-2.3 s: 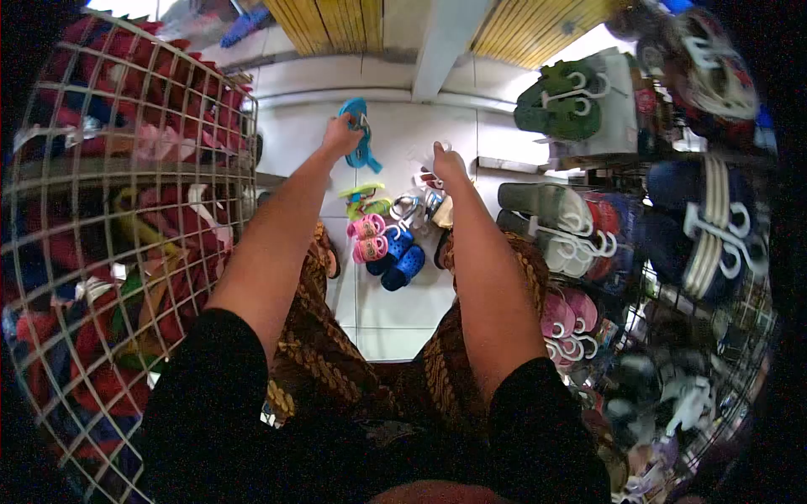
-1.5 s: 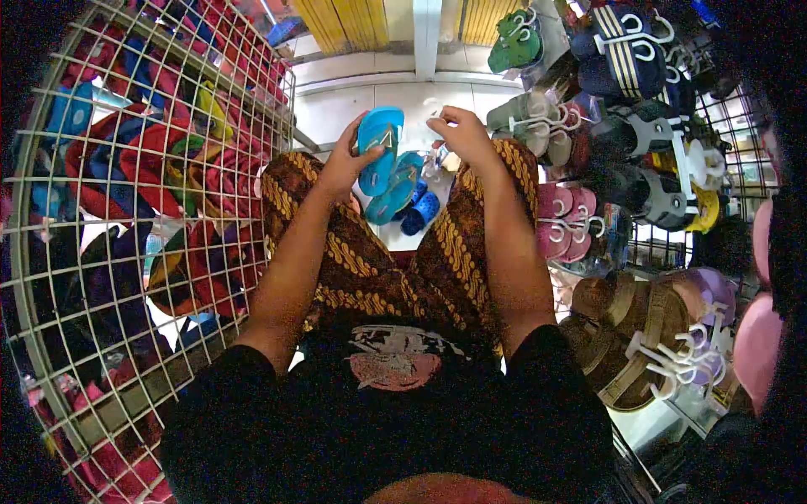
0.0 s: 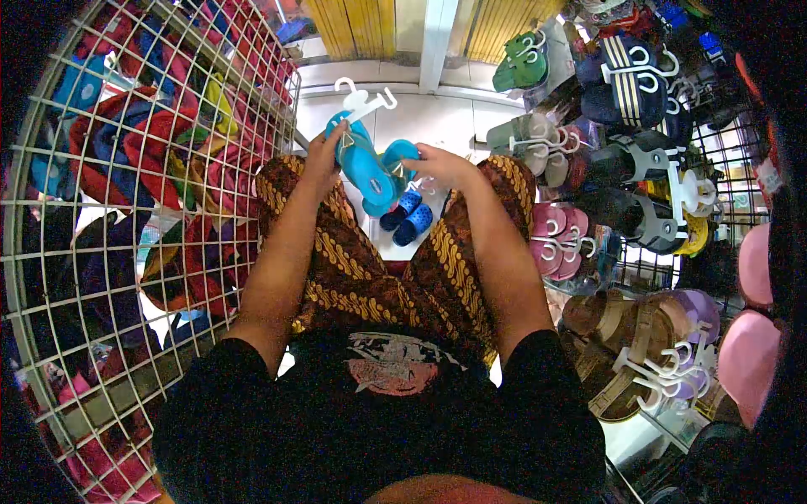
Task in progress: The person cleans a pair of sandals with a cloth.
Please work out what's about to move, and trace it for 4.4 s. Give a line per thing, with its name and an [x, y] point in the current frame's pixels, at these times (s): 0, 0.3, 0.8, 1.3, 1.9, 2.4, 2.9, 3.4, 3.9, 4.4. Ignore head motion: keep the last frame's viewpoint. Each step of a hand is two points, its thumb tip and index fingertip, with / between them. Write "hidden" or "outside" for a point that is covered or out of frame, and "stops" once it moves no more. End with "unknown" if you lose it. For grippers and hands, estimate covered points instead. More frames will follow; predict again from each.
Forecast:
turquoise flip-flops: [376, 170] [387, 159] [388, 159] [391, 161] [387, 148] [391, 117] [396, 125] [395, 116] stops
white plastic sandal hanger: [362, 103] [369, 112] [383, 123] [388, 127] [398, 119] [390, 99] [393, 108] [394, 101] stops
long white plastic hanger: hidden hidden hidden hidden hidden hidden [426, 139] [426, 139] [429, 142] [441, 109]
left hand: [345, 125]/[349, 128] [351, 128]/[352, 135] [365, 141]/[361, 144] [369, 142]/[366, 143] [377, 131]/[375, 129] [373, 109]/[357, 103] [381, 112]/[367, 123] [386, 117]/[371, 130] [390, 119]/[377, 130] [385, 125]/[374, 136]
right hand: [404, 164]/[404, 160] [421, 126]/[420, 127] [423, 123]/[420, 124] [418, 129]/[419, 126] [405, 113]/[409, 100] [385, 86]/[390, 87] [387, 96]/[391, 98] [431, 128]/[432, 129] [440, 146]/[439, 140] [445, 116]/[448, 118]

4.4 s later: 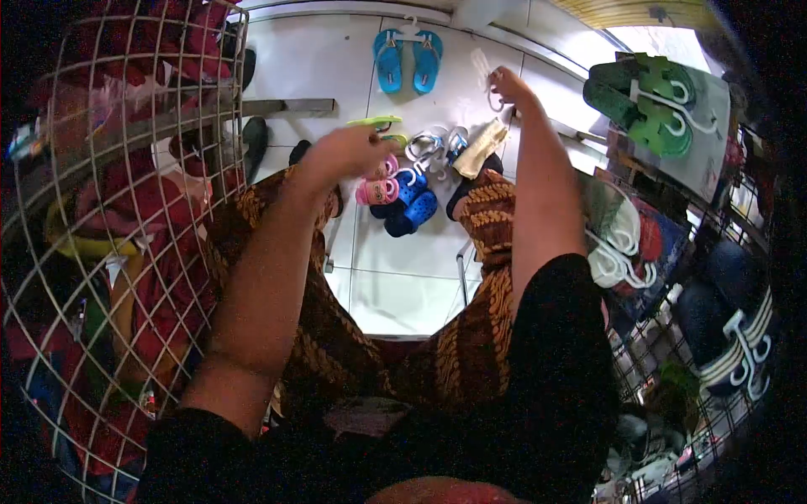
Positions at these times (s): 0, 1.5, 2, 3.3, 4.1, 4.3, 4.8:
blue clogs: [406, 204] [413, 200] [430, 224] [436, 281] [452, 286] [459, 284] [462, 275]
long white plastic hanger: [487, 78] [510, 152] [569, 145] [437, 401] [445, 393] [454, 374] [456, 390]
left hand: [397, 149]/[375, 151] [408, 202]/[405, 209] [432, 215]/[441, 219] [380, 297]/[425, 287] [422, 313]/[426, 317] [436, 324]/[423, 331] [421, 305]/[404, 298]
right hand: [487, 78]/[488, 79] [508, 150]/[517, 147] [536, 125]/[540, 128] [481, 299]/[485, 277] [472, 291]/[489, 277] [487, 275]/[500, 254] [510, 283]/[522, 264]

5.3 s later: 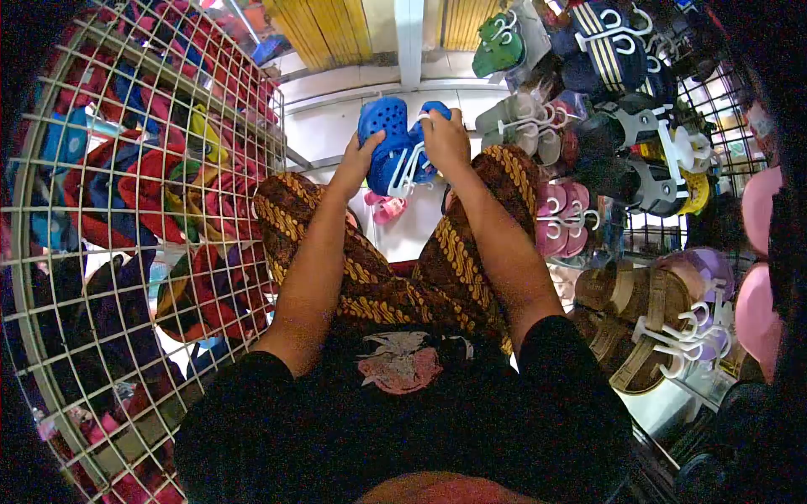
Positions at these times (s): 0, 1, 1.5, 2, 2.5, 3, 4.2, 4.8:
blue clogs: [398, 142] [418, 133] [405, 106] [412, 107] [405, 108] [401, 110] [424, 86] [420, 98]
long white plastic hanger: [407, 164] [432, 142] [392, 96] [413, 101] [404, 98] [401, 94] [431, 82] [425, 93]
left hand: [381, 132]/[379, 128] [422, 180]/[402, 122] [399, 145]/[360, 99] [410, 154]/[382, 100] [406, 150]/[372, 99] [404, 143]/[364, 98] [378, 128]/[365, 118] [386, 119]/[378, 126]
right hand: [424, 121]/[430, 121] [438, 109]/[444, 108] [466, 86]/[477, 82] [443, 87]/[448, 79] [430, 99]/[432, 80] [425, 106]/[427, 87] [437, 82]/[439, 80] [430, 85]/[431, 83]

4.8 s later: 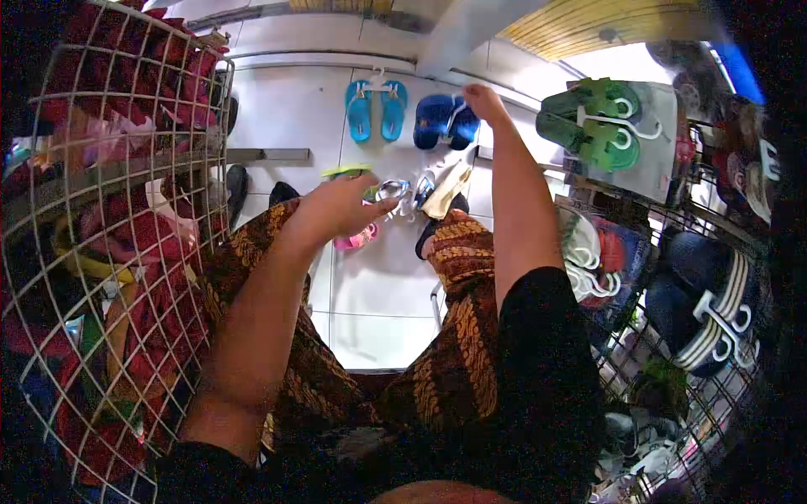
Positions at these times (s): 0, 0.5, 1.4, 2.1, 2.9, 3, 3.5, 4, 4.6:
long white plastic hanger: [454, 116] [440, 105] stops
grey sandals with blue straps: [407, 190] [407, 188] [400, 293] [446, 209] [414, 179] [415, 179] [407, 174] [389, 140] [358, 124]
left hand: [393, 202]/[374, 188] [379, 204]/[355, 186] [385, 192]/[360, 198] [424, 175]/[408, 141] [398, 186]/[378, 118] [397, 193]/[381, 120] [398, 198]/[375, 123] [386, 170]/[356, 115] [365, 153]/[329, 114]
right hand: [461, 90]/[461, 86] [423, 183]/[418, 162] [437, 241]/[425, 226] [480, 150]/[460, 143] [434, 129]/[439, 122] [436, 128]/[440, 123] [432, 122]/[438, 117] [470, 137]/[465, 142] [427, 166]/[438, 156]

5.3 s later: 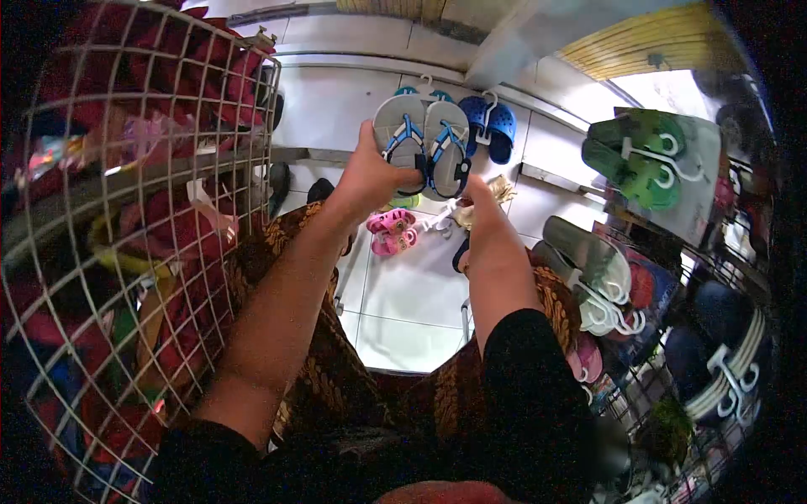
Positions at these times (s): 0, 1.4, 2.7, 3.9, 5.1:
grey sandals with blue straps: [422, 145] [423, 426] [425, 445] [474, 439] [448, 167]
white plastic sandal hanger: hidden [460, 474] [437, 498] outside [452, 162]
left hand: [418, 173]/[388, 126] [388, 464]/[441, 423] [426, 493]/[440, 465] [367, 469]/[384, 435] [433, 179]/[413, 165]
right hand: [446, 190]/[455, 193] [465, 462]/[475, 453] [464, 477]/[470, 461] [529, 495]/[531, 473] [459, 151]/[463, 141]

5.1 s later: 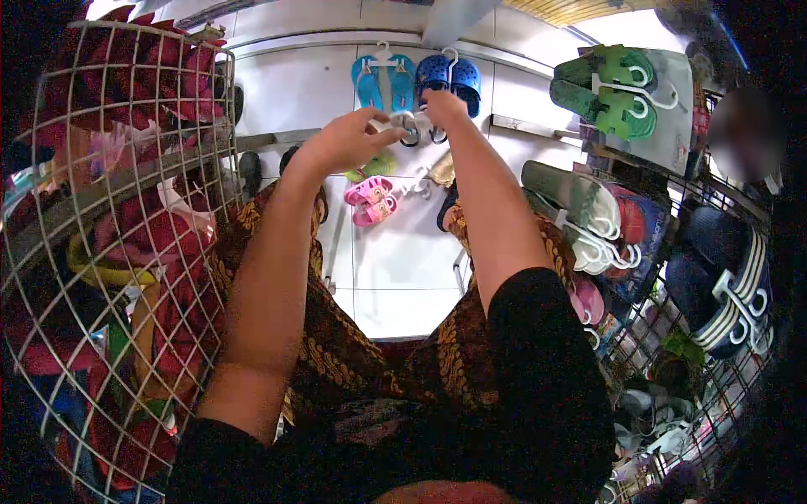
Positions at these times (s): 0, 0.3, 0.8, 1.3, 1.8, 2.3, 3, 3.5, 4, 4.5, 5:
white plastic sandal hanger: [421, 121] [409, 110] [409, 110] [409, 110] [409, 110] [409, 110] hidden hidden hidden hidden hidden
lime green flip-flops: [375, 166] [375, 166] [375, 166] [375, 166] [375, 166] [376, 167] [379, 162] [395, 194] [418, 111] [408, 90] [393, 88]
white plastic sandal hanger: [417, 185] [417, 185] [410, 169] [401, 185] [391, 203] [391, 238] outside outside [620, 276] [597, 161] [560, 217]
pink children's sandals: [371, 202] [371, 202] [371, 202] [371, 202] [372, 208] [391, 227] stops
left hand: [405, 132]/[382, 124] [402, 125]/[381, 113] [391, 143]/[369, 134] [397, 138]/[372, 128] [393, 148]/[371, 139] [390, 150]/[365, 146] [362, 92]/[355, 95] [383, 110]/[416, 118] [360, 76]/[409, 81] [360, 63]/[399, 73] [329, 71]/[379, 71]
right hand: [426, 109]/[430, 100] [426, 153]/[434, 148] [408, 174]/[437, 172] [397, 182]/[405, 187] [367, 212]/[389, 196] [379, 172]/[385, 168] [426, 166]/[425, 166] [427, 196]/[421, 186] [463, 106]/[464, 103] [466, 78]/[473, 56] [464, 83]/[487, 74]

